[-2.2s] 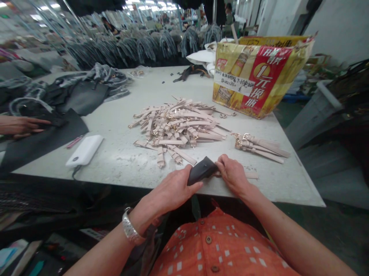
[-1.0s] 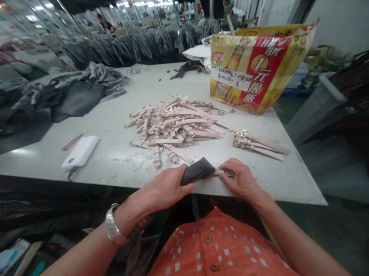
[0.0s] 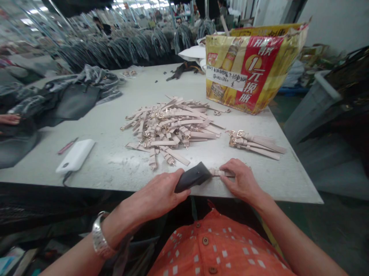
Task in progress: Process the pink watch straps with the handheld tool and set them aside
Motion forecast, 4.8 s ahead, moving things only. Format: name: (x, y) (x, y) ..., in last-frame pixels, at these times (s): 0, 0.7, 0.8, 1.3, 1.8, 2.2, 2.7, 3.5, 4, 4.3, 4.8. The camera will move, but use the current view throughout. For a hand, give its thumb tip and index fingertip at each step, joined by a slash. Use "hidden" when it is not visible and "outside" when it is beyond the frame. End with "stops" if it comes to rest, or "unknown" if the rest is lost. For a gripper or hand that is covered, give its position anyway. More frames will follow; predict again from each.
black handheld trimmer: (191, 177) (194, 167) (198, 172) (208, 168) (182, 174) (187, 189) (201, 179) (202, 178) (182, 174) (163, 176) (132, 174)
pink strap with gold buckle: (224, 173) (224, 174) (225, 173) (226, 175) (219, 180) (221, 181) (224, 179) (225, 178) (223, 173) (255, 132) hidden
left hand: (188, 191)/(185, 186) (192, 180)/(189, 175) (193, 187)/(190, 180) (204, 180)/(200, 174) (179, 188)/(178, 182) (182, 206)/(180, 198) (199, 190)/(196, 184) (200, 189)/(196, 182) (178, 188)/(177, 183) (160, 191)/(159, 187) (134, 188)/(133, 187)
right hand: (223, 176)/(221, 172) (223, 177)/(220, 171) (224, 178)/(220, 168) (223, 178)/(221, 161) (222, 178)/(220, 179) (222, 183)/(220, 184) (222, 181)/(224, 173) (222, 181)/(219, 177) (225, 175)/(224, 169) (252, 131)/(255, 128) (199, 147)/(199, 142)

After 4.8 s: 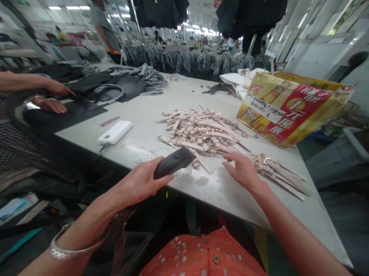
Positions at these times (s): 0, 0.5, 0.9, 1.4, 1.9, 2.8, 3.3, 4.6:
black handheld trimmer: (173, 163) (175, 171) (196, 177) (213, 174) (222, 172) (214, 172) (212, 179) (216, 176)
pink strap with gold buckle: (201, 161) (220, 173) (235, 184) (238, 185) (239, 185) (245, 189) (241, 191) (240, 190)
left hand: (174, 176)/(169, 175) (173, 182)/(168, 181) (193, 190)/(188, 185) (208, 185)/(204, 180) (220, 183)/(214, 176) (211, 184)/(207, 179) (212, 189)/(206, 183) (212, 186)/(208, 181)

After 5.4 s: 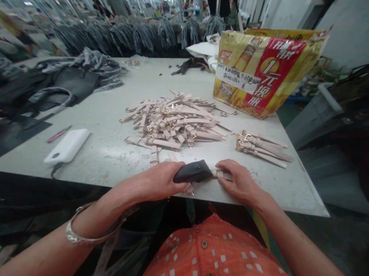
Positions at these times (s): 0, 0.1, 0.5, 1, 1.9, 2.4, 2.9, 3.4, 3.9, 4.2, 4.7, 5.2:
black handheld trimmer: (192, 172) (193, 172) (193, 173) (197, 166) (211, 176) (180, 161) (158, 164) (166, 170) (166, 176) (160, 187) (170, 183) (174, 179)
pink strap with gold buckle: (226, 176) (227, 176) (228, 178) (226, 177) (231, 178) (248, 160) hidden hidden hidden hidden hidden hidden
pink strap with gold buckle: (189, 188) (189, 188) (189, 188) (189, 188) (189, 188) (189, 188) (178, 181) (214, 174) (206, 184) (199, 180) (201, 178) (204, 177)
left hand: (187, 184)/(186, 179) (187, 184)/(186, 179) (189, 186)/(186, 179) (195, 179)/(191, 172) (206, 190)/(201, 180) (176, 176)/(174, 171) (155, 181)/(153, 174) (162, 186)/(159, 180) (162, 194)/(161, 185) (156, 205)/(155, 199) (164, 199)/(162, 194) (171, 194)/(169, 187)
right hand: (223, 178)/(217, 171) (223, 179)/(219, 175) (226, 179)/(224, 176) (226, 180)/(223, 175) (229, 181)/(224, 162) (247, 166)/(246, 158) (188, 185)/(191, 179) (217, 178)/(218, 177) (201, 183)/(201, 179) (197, 181)/(194, 177) (200, 180)/(200, 181) (203, 178)/(207, 179)

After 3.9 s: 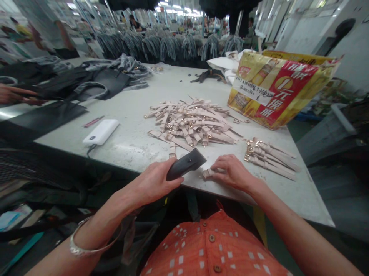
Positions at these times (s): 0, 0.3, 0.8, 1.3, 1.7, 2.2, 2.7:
black handheld trimmer: (185, 165) (179, 174) (187, 172) (191, 169) (190, 169) (184, 164) (184, 173)
pink strap with gold buckle: (220, 175) (214, 172) (215, 170) (218, 170) (219, 170) (214, 164) (214, 172)
left hand: (182, 178)/(179, 172) (176, 187)/(174, 183) (182, 183)/(180, 180) (188, 180)/(186, 176) (187, 181)/(185, 176) (180, 177)/(180, 172) (179, 185)/(178, 182)
right hand: (213, 176)/(212, 174) (209, 175)/(206, 171) (211, 174)/(211, 175) (215, 173)/(218, 174) (216, 164)/(217, 168) (210, 167)/(205, 159) (213, 178)/(204, 163)

